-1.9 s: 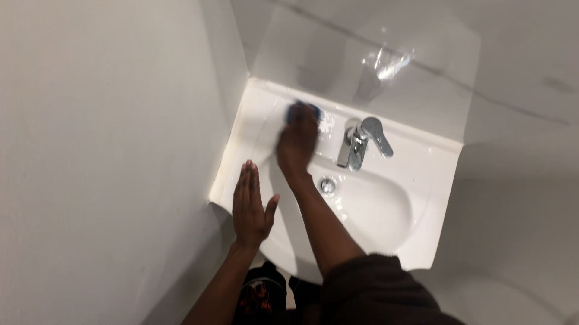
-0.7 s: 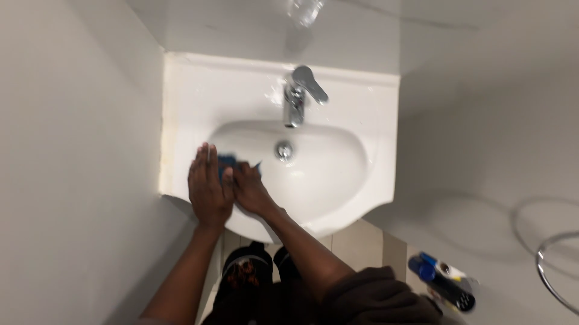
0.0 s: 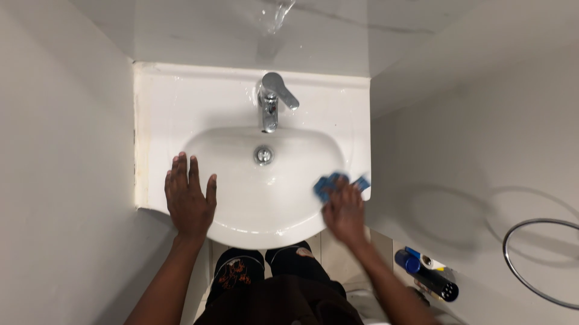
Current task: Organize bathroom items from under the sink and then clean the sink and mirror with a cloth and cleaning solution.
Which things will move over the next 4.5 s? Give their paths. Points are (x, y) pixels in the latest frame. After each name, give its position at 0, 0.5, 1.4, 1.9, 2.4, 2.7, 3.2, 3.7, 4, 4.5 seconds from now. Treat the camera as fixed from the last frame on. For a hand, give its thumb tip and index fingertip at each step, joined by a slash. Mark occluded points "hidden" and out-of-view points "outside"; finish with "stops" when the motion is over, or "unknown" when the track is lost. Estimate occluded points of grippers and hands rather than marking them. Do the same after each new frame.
blue cleaning cloth: (337, 186) (330, 182) (302, 109) (353, 188) (252, 195) (257, 197) (250, 209) (143, 178) (168, 206) (192, 212)
left hand: (215, 176)/(194, 158) (227, 184)/(201, 158) (232, 187)/(202, 159) (243, 190)/(213, 160) (233, 186)/(221, 166) (243, 187)/(229, 166) (245, 185)/(232, 165) (203, 166)/(183, 148) (224, 176)/(211, 161) (252, 184)/(241, 171)
right hand: (327, 205)/(328, 188) (319, 200)/(322, 179) (286, 129)/(290, 105) (349, 200)/(346, 179) (245, 209)/(243, 190) (243, 209)/(241, 189) (236, 220)/(232, 205) (173, 210)/(146, 193) (190, 222)/(163, 209) (212, 230)/(191, 212)

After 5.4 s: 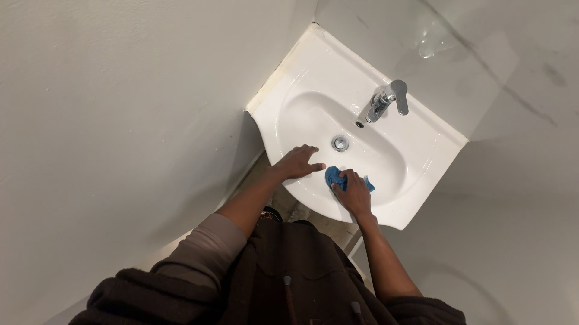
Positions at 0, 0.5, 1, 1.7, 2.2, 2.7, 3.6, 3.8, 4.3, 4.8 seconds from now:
blue cleaning cloth: (342, 179) (346, 162) (350, 146) (321, 119) (345, 60) (313, 69) (427, 120) (402, 81) (402, 115) (395, 129)
left hand: (325, 168)/(315, 150) (325, 156)/(313, 129) (317, 147)/(305, 118) (318, 145)/(304, 113) (313, 131)/(299, 105) (309, 123)/(287, 93) (409, 112)/(411, 69) (391, 115)/(394, 111) (403, 104)/(392, 89) (403, 101)/(383, 97)
right hand: (333, 186)/(342, 177) (300, 163)/(300, 147) (355, 157)/(361, 142) (320, 135)/(320, 116) (321, 67)/(346, 49) (306, 87)/(313, 62) (436, 120)/(437, 110) (412, 87)/(419, 72) (394, 125)/(395, 120) (412, 130)/(419, 120)

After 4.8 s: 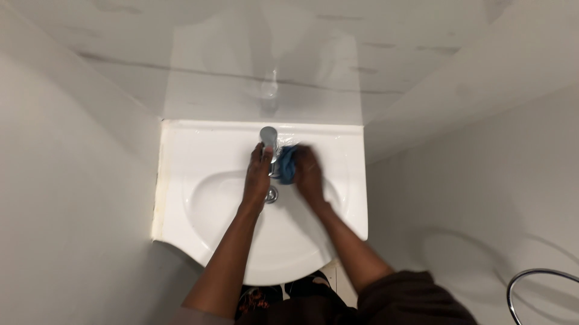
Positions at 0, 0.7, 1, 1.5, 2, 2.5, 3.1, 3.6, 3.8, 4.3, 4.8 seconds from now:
blue cleaning cloth: (289, 163) (335, 205) (311, 208) (276, 213) (279, 218) (302, 188) (138, 102) (17, 98) (126, 160) (245, 106) (324, 113)
left hand: (268, 148)/(259, 144) (266, 157)/(261, 150) (296, 218)/(286, 206) (242, 229)/(232, 214) (248, 214)/(237, 204) (275, 188)/(270, 173) (143, 178)/(114, 150) (60, 203)/(59, 179) (67, 201)/(65, 179) (197, 125)/(177, 94) (278, 163)/(262, 136)
right hand: (303, 154)/(302, 143) (338, 219)/(343, 202) (280, 250)/(281, 243) (263, 234)/(276, 211) (278, 224)/(283, 203) (295, 191)/(307, 182) (144, 119)/(114, 100) (67, 119)/(23, 115) (152, 166)/(134, 161) (265, 127)/(252, 120) (344, 119)/(335, 114)

